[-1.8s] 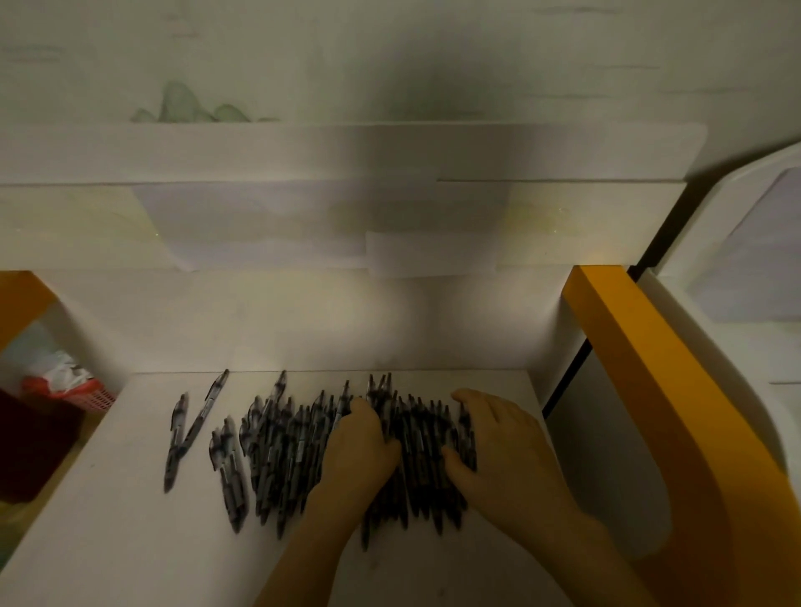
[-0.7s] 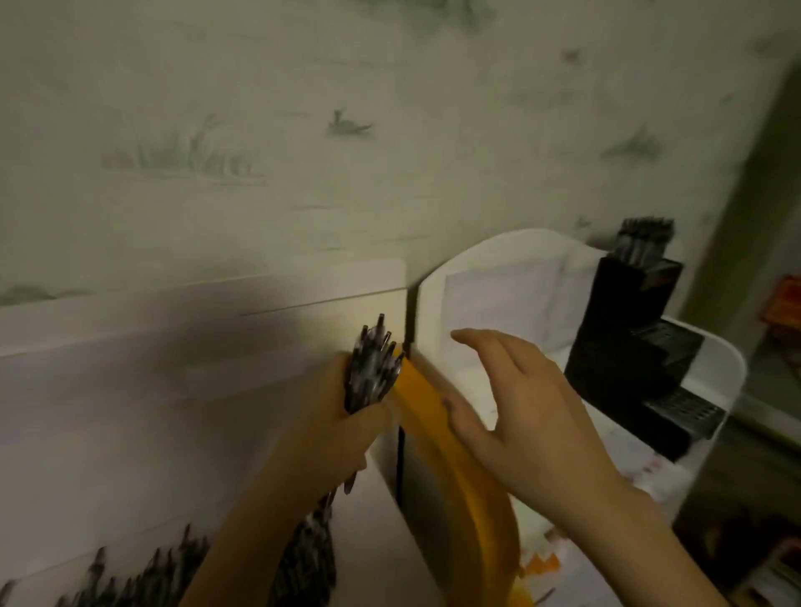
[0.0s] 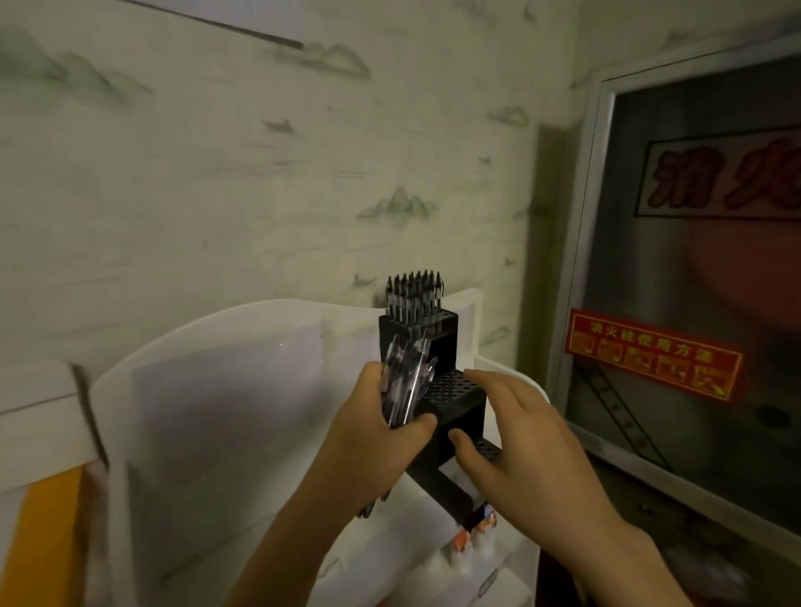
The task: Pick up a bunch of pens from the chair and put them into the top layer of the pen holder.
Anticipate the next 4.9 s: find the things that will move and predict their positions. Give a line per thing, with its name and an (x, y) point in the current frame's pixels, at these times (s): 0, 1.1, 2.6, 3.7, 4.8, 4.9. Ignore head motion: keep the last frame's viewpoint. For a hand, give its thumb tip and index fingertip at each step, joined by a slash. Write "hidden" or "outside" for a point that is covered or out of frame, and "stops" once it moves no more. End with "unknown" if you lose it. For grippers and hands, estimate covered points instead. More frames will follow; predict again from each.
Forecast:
bunch of black pens: (399, 407) (420, 318) (420, 308) (411, 312) (430, 306) (425, 307)
left hand: (431, 413)/(415, 386) (432, 323)/(423, 307) (432, 309)/(431, 293) (422, 310)/(424, 306) (441, 305)/(442, 309) (436, 306)/(435, 313)
right hand: (449, 431)/(461, 364) (469, 268)/(468, 260) (437, 297)/(435, 293) (437, 276)/(435, 274) (458, 273)/(454, 271) (469, 262)/(467, 259)

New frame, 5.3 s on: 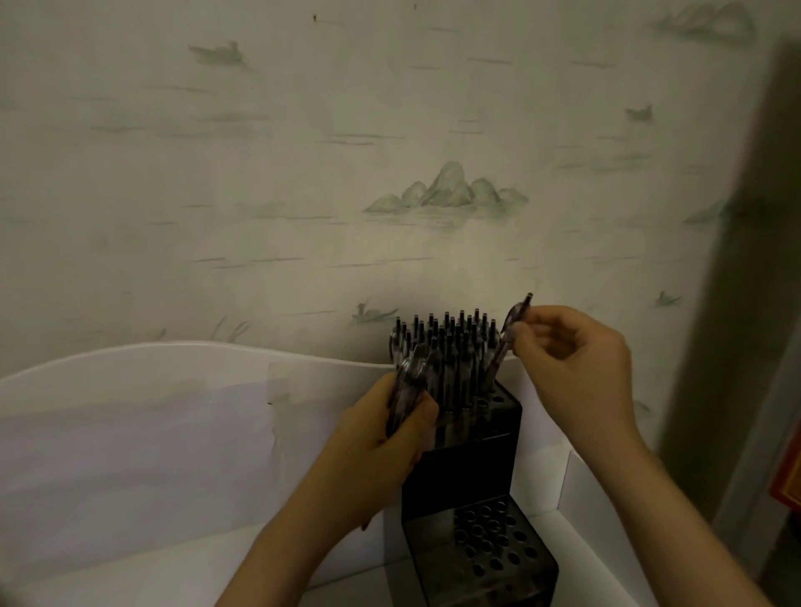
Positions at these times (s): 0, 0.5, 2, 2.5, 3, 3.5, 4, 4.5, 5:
bunch of black pens: (404, 403) (403, 401) (413, 406) (410, 405) (415, 410) (413, 440) (356, 444) (357, 454) (382, 481)
black click pen: (503, 345) (487, 374) hidden hidden hidden hidden hidden hidden hidden
black click pen: hidden hidden (524, 333) (494, 361) (502, 365) stops
black click pen: hidden hidden hidden hidden hidden (434, 427) (433, 470) (419, 486) (415, 503)
left hand: (429, 401)/(424, 421) (428, 396)/(433, 419) (437, 403)/(441, 415) (431, 406)/(437, 412) (441, 417)/(440, 424) (443, 450)/(420, 448) (360, 454)/(361, 466) (358, 462)/(365, 473) (391, 491)/(397, 482)
right hand: (517, 326)/(514, 316) (487, 357)/(485, 349) (545, 311)/(541, 287) (504, 338)/(496, 328) (507, 352)/(514, 338) (432, 422)/(430, 421) (445, 454)/(435, 435) (433, 476)/(422, 468) (421, 481)/(422, 460)

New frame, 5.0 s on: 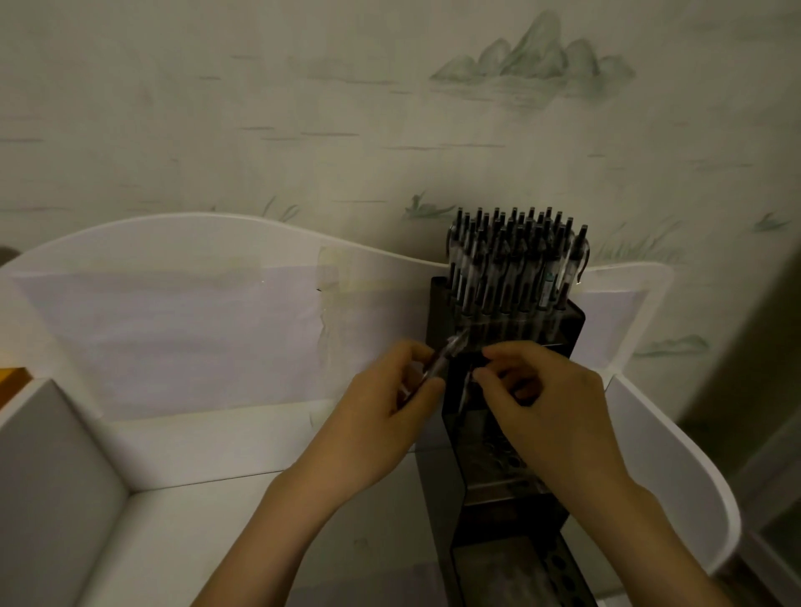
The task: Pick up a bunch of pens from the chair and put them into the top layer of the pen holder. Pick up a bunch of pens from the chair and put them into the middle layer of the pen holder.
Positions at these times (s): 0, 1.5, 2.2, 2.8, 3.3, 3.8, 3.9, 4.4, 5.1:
left hand: (442, 379)/(449, 372) (432, 435)/(415, 394) outside unknown
right hand: (473, 374)/(475, 355) (488, 385)/(499, 365) outside unknown

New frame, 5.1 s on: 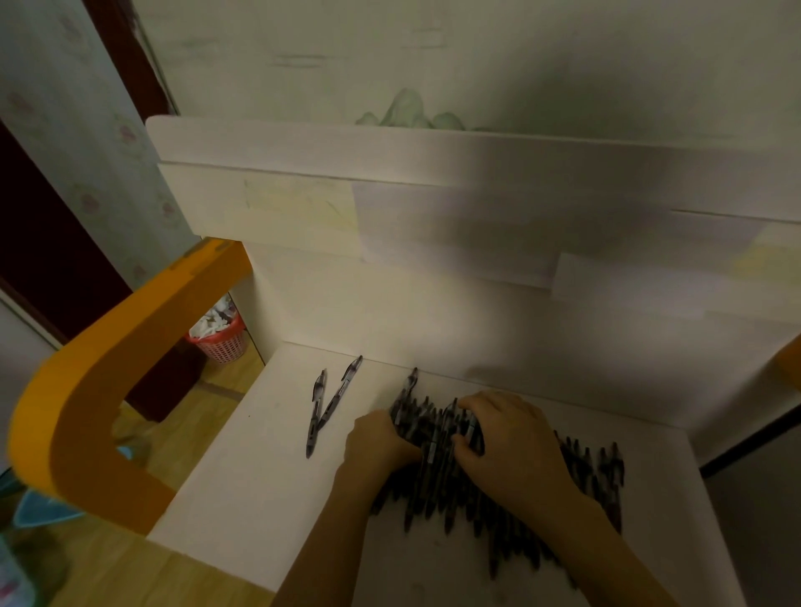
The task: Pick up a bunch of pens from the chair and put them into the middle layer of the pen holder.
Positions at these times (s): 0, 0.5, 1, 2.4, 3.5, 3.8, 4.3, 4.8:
bunch of black pens: (399, 432) (399, 422) (394, 437) (765, 432) hidden hidden hidden hidden
left hand: (420, 451)/(401, 441) (416, 445)/(398, 443) (401, 461)/(392, 459) outside unknown
right hand: (454, 428)/(456, 394) (468, 426)/(470, 404) (465, 429)/(467, 414) outside unknown

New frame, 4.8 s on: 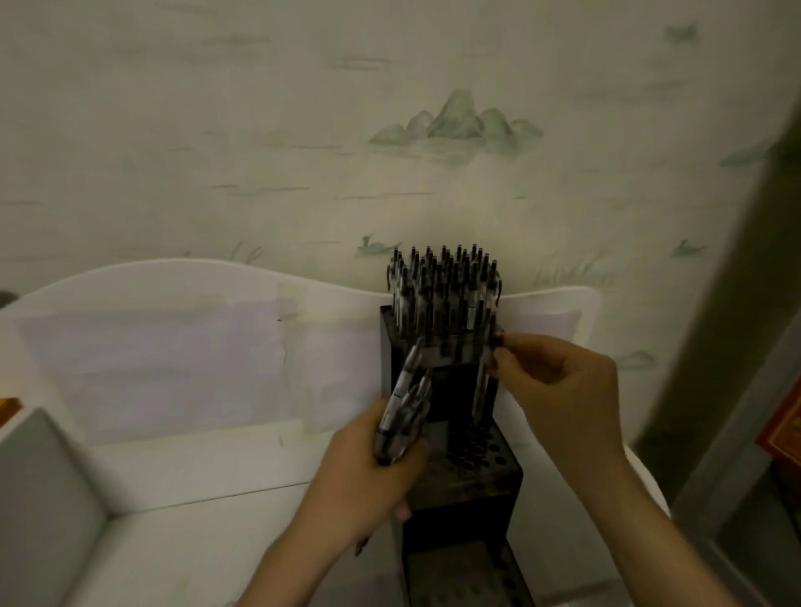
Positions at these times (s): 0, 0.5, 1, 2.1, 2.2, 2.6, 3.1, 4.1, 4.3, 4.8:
bunch of black pens: (399, 428) (368, 425) (369, 424) (393, 437) (387, 431) (384, 431) (392, 438) (409, 444) (406, 440) (396, 443)
black click pen: (483, 382) (446, 386) (444, 415) hidden hidden hidden hidden hidden hidden hidden
black click pen: hidden hidden hidden (459, 346) (486, 336) (459, 391) (455, 413) hidden hidden hidden
black click pen: hidden hidden hidden hidden hidden hidden hidden (510, 366) (494, 381) (473, 407)
left hand: (421, 438)/(423, 424) (388, 433)/(392, 421) (389, 432)/(393, 410) (412, 443)/(404, 438) (408, 437)/(401, 435) (406, 435)/(399, 435) (415, 447)/(406, 438) (445, 443)/(434, 440) (445, 439)/(435, 434) (435, 441)/(426, 432)
right hand: (496, 354)/(495, 334) (455, 379)/(458, 363) (446, 409)/(448, 394) (500, 322)/(499, 311) (515, 318)/(520, 304) (472, 364)/(468, 357) (456, 396)/(463, 384) (536, 356)/(532, 348) (509, 370)/(506, 362) (478, 395)/(478, 385)

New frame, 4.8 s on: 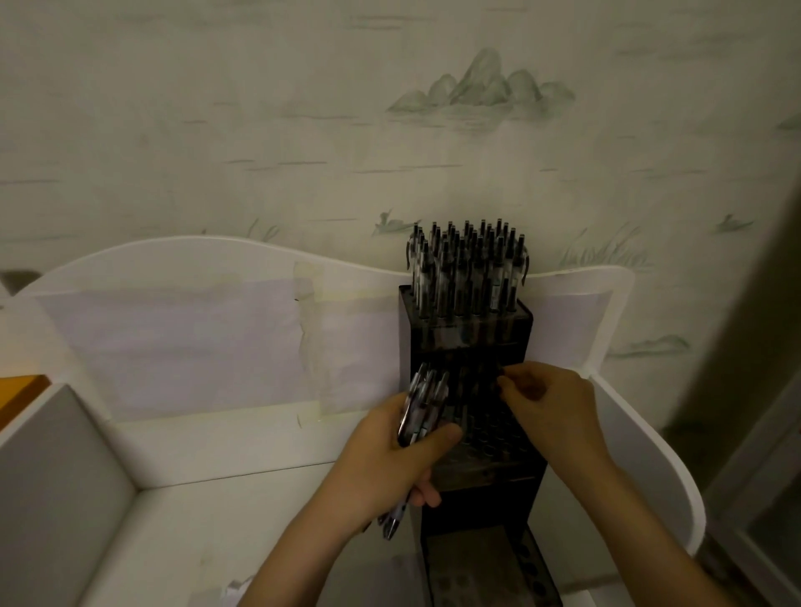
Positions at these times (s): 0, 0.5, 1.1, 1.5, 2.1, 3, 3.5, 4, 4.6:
bunch of black pens: (417, 426) (440, 426) (427, 427) (415, 424) (412, 427) (373, 451) (345, 454) (346, 459) (354, 462)
black click pen: hidden (460, 418) (545, 349) (519, 370) (515, 390) hidden hidden hidden hidden
black click pen: hidden hidden hidden hidden hidden (417, 408) (439, 376) (431, 388) (424, 402)
left hand: (457, 424)/(447, 415) (485, 433)/(479, 411) (472, 416)/(460, 430) (457, 410)/(444, 429) (454, 419)/(438, 438) (422, 450)/(407, 451) (395, 452)/(376, 453) (387, 454)/(372, 456) (370, 455)/(386, 441)
right hand: (501, 379)/(501, 368) (475, 411)/(465, 407) (582, 330)/(576, 325) (533, 356)/(532, 350) (528, 378)/(527, 367) (438, 397)/(430, 392) (452, 365)/(456, 360) (443, 371)/(447, 365) (432, 390)/(433, 386)

